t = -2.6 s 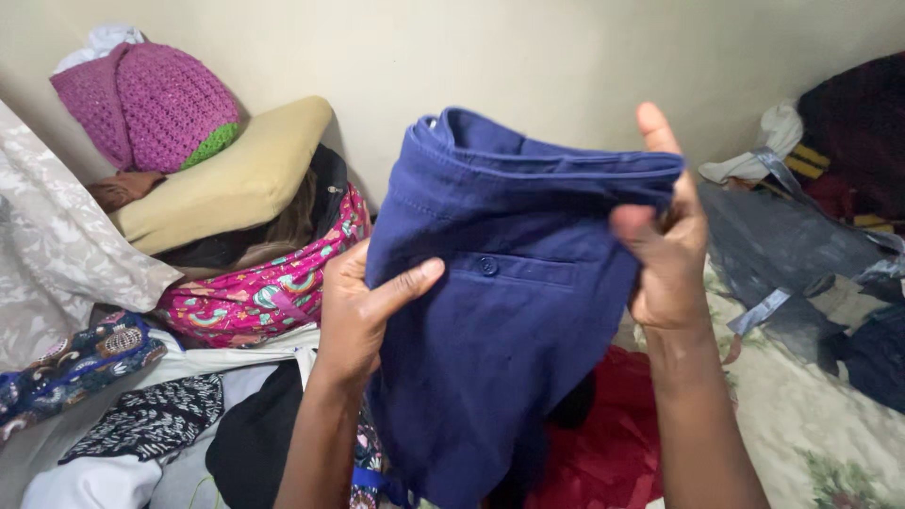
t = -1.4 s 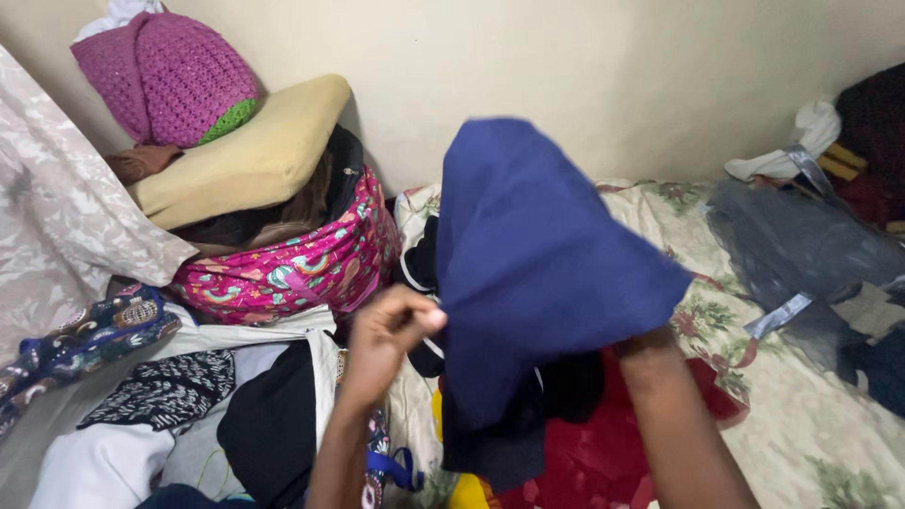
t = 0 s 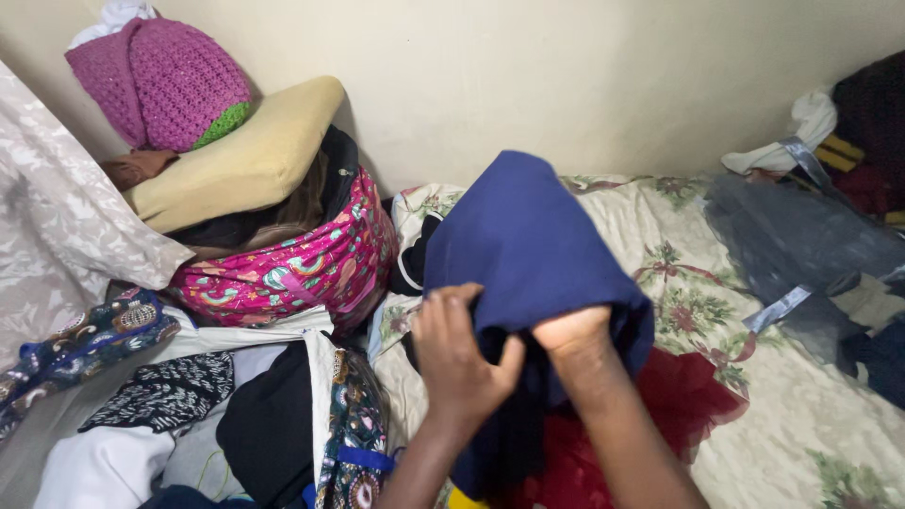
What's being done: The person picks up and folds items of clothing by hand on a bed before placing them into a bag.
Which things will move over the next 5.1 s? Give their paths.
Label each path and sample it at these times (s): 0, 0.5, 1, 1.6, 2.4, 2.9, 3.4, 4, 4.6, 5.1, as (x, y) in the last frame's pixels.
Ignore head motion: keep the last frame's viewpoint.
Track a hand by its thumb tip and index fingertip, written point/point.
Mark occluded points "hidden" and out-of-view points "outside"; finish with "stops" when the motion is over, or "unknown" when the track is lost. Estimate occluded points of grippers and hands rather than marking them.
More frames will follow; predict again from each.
blue shorts with button pocket: (534, 262) (540, 264) (509, 290) (514, 318) (544, 340) (524, 327) (498, 319) (514, 283) (521, 272) (539, 265)
left hand: (506, 329)/(474, 294) (454, 306)/(447, 277) (450, 334)/(446, 292) (438, 300)/(437, 290) (471, 338)/(453, 309) (461, 361)/(461, 329) (420, 325)/(428, 298) (444, 338)/(441, 331) (469, 374)/(453, 359) (464, 445)/(458, 449)
right hand: (579, 247)/(541, 222) (566, 267)/(533, 247) (534, 264)/(510, 260) (554, 276)/(526, 275) (563, 296)/(538, 295) (573, 268)/(547, 260) (564, 282)/(542, 278) (524, 283)/(514, 274) (545, 251)/(522, 241) (596, 231)/(557, 217)

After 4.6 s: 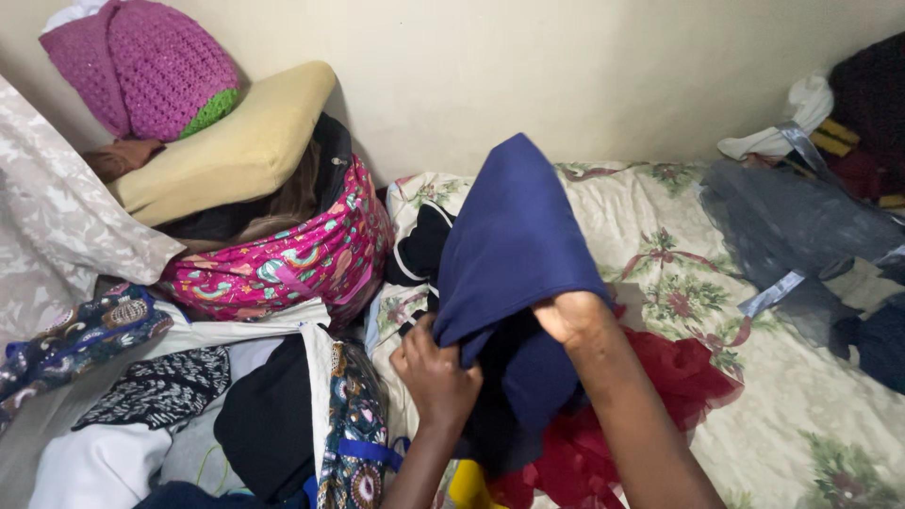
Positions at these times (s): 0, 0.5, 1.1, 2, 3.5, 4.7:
blue shorts with button pocket: (520, 262) (537, 254) (506, 312) (443, 314) (493, 277) (511, 285)
left hand: (468, 365)/(453, 350) (463, 434)/(456, 438) (456, 321)/(447, 285) (343, 271)/(373, 245) (447, 235)/(451, 224) (432, 244)/(454, 248)
right hand: (545, 240)/(521, 230) (597, 219)/(557, 204) (585, 258)/(556, 257) (507, 304)/(498, 258) (543, 220)/(550, 192) (488, 291)/(436, 302)

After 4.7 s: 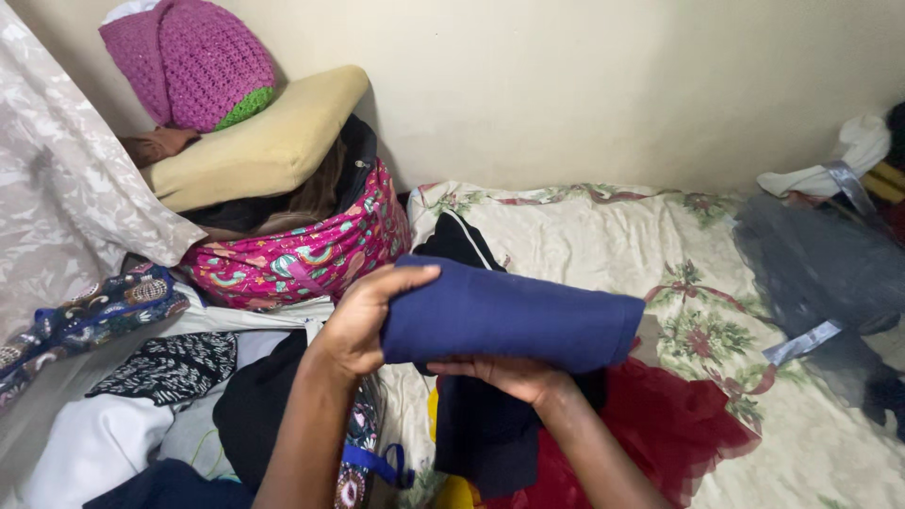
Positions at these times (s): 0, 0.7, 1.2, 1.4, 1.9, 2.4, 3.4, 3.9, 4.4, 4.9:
blue shorts with button pocket: (509, 317) (464, 330) (516, 321) (499, 326) (486, 324) (490, 333) (500, 339) (541, 371) (506, 365) (481, 389)
left hand: (430, 270)/(453, 275) (376, 300)/(375, 296) (418, 309)/(415, 300) (445, 305)/(470, 316) (431, 307)/(471, 306) (456, 322)/(471, 322) (485, 334)/(500, 314) (521, 361)/(542, 351) (440, 333)/(411, 304) (512, 385)/(480, 310)
right hand: (487, 319)/(434, 324) (528, 289)/(502, 276) (536, 305)/(516, 289) (505, 312)/(493, 291) (450, 315)/(454, 275) (441, 361)/(444, 329) (493, 333)/(461, 322) (505, 416)/(469, 401) (508, 356)/(484, 336) (505, 373)/(475, 357)

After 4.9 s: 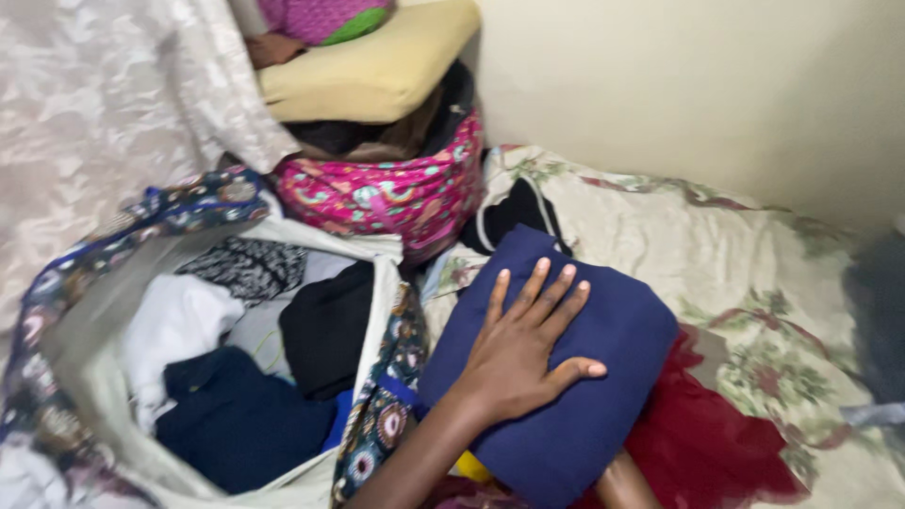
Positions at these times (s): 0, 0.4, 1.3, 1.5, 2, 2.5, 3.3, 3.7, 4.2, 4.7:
blue shorts with button pocket: (552, 365) (535, 335) (251, 301) (239, 266) (252, 270) (269, 277) (274, 275) (271, 281) (274, 297) (274, 297)
left hand: (598, 372)/(578, 287) (458, 311)/(435, 281) (200, 316)/(219, 317) (208, 291)/(220, 292) (264, 254)/(254, 228) (267, 257)/(240, 231) (290, 280)/(256, 246) (285, 279)/(254, 248) (320, 380)/(294, 360) (358, 336)/(350, 319)
right hand: (576, 356)/(544, 331) (544, 307)/(509, 301) (283, 262)/(294, 262) (265, 236)/(277, 212) (277, 306)/(267, 276) (279, 311)/(271, 279) (294, 337)/(285, 296) (298, 342)/(290, 303) (407, 395)/(403, 392) (585, 422)/(575, 414)

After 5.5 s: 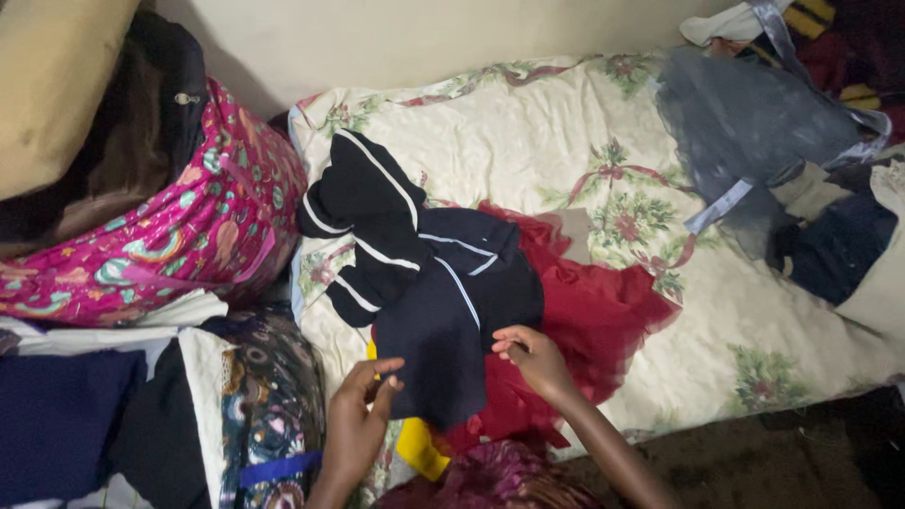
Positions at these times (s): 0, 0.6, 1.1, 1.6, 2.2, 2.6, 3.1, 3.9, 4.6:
dark navy drawstring shorts with light blue stripes: (445, 314) (440, 312) (434, 331) (412, 375) outside (317, 450) (311, 404) (340, 423) (317, 401)
left hand: (393, 383)/(399, 364) (374, 407)/(377, 393) (385, 401)/(392, 383) (369, 402)/(374, 381) (311, 407)/(273, 371) (233, 397)/(212, 390) outside/(428, 472) (210, 369)/(172, 366) (44, 373)/(3, 382)
right hand: (509, 344)/(498, 336) (480, 283)/(483, 272) (459, 368)/(468, 362) (445, 312)/(447, 296) (240, 485)/(153, 412) (311, 301)/(331, 328) (304, 298)/(296, 283) (296, 380)/(261, 326) (442, 252)/(431, 248)

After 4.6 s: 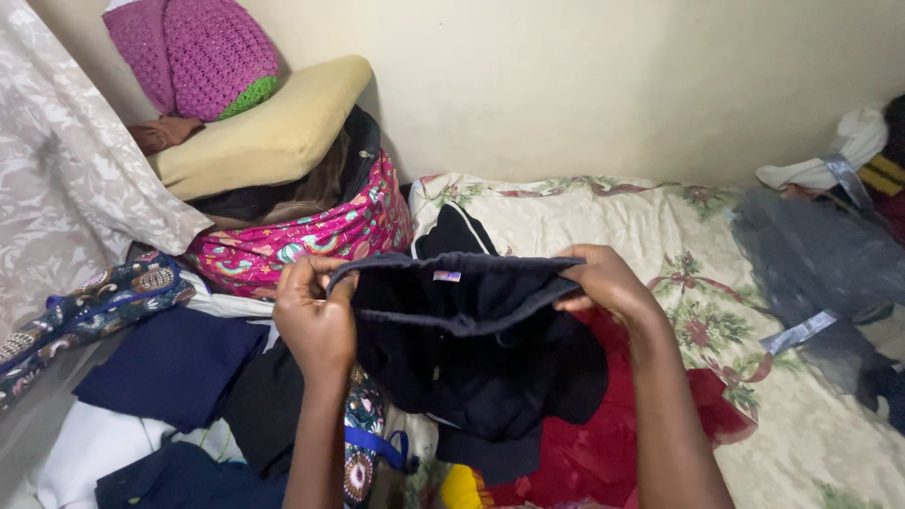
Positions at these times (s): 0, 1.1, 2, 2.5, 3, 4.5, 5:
dark navy drawstring shorts with light blue stripes: (467, 353) (463, 352) (477, 359) (471, 376) (469, 374) (515, 353) (518, 355)
left hand: (354, 272)/(342, 267) (351, 294)/(352, 275) (426, 294)/(425, 290) (463, 309)/(470, 304) (461, 309)/(463, 302) (458, 342)/(448, 335) (464, 342)/(463, 327)
right hand: (565, 273)/(555, 271) (570, 258)/(568, 238) (514, 276)/(510, 265) (481, 341)/(486, 348) (474, 323)/(481, 270) (576, 253)/(570, 266) (580, 259)/(569, 268)

